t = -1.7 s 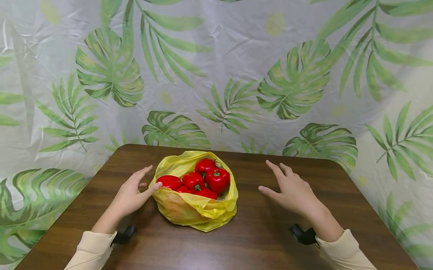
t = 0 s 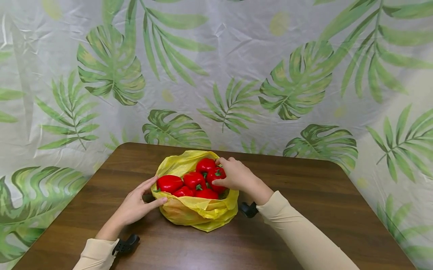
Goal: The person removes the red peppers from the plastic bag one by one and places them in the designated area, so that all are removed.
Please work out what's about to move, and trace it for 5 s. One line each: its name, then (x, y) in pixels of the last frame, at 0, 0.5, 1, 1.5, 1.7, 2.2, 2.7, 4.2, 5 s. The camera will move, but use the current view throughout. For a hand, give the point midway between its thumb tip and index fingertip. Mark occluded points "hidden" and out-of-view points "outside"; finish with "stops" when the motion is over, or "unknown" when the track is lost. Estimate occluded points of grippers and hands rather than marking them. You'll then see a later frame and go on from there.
red bell pepper: (216, 178) (218, 179) (221, 183) (221, 184) (221, 183) (225, 179) (232, 170) (258, 178) (259, 180)
right hand: (217, 173) (220, 175) (223, 180) (222, 179) (222, 179) (224, 173) (233, 163) (261, 168) (266, 169)

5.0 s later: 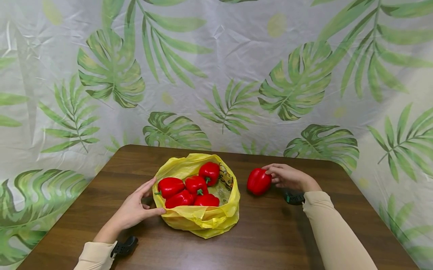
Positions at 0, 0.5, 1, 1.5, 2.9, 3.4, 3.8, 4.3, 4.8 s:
right hand: (266, 170) (266, 169) (265, 168) (267, 164) (229, 162) (216, 168) (211, 170) (209, 173) (213, 174)

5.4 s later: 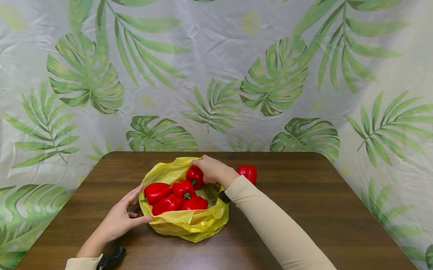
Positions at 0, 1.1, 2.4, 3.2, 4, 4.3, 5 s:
red bell pepper: (195, 176) (197, 178) (200, 172) (202, 167) (211, 163) (216, 162) (235, 160)
right hand: (201, 173) (201, 176) (198, 168) (201, 162) (212, 156) (218, 155) (237, 153)

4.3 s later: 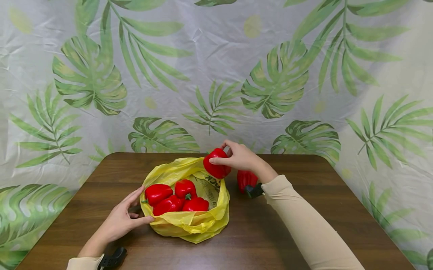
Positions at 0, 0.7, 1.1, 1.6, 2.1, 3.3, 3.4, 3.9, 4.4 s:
red bell pepper: (217, 164) (236, 162) (245, 162) (260, 162) (270, 166) (274, 178) (273, 178) (272, 180) (268, 181)
right hand: (219, 156) (238, 154) (249, 155) (264, 155) (274, 158) (276, 172) (275, 172) stops

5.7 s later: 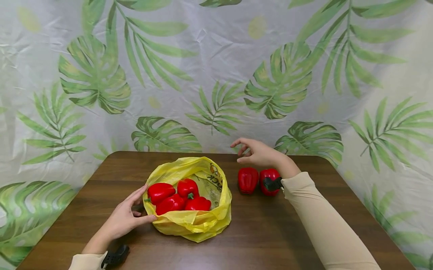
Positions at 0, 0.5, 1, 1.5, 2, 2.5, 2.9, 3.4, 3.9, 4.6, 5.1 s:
right hand: (236, 154) (213, 159) (196, 172) (190, 178) (191, 181) (192, 183) (192, 184) (192, 183) (193, 187) (188, 187) (189, 186)

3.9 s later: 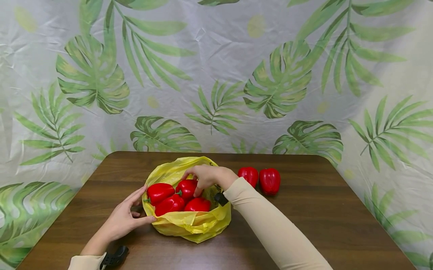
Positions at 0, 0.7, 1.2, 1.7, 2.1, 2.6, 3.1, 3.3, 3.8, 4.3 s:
red bell pepper: (188, 188) (187, 188) (189, 188) (193, 184) (197, 179) (206, 171) (218, 165) (225, 161) (243, 159) (262, 161)
right hand: (192, 187) (188, 187) (188, 186) (192, 179) (198, 172) (207, 164) (220, 157) (228, 154) (246, 152) (265, 153)

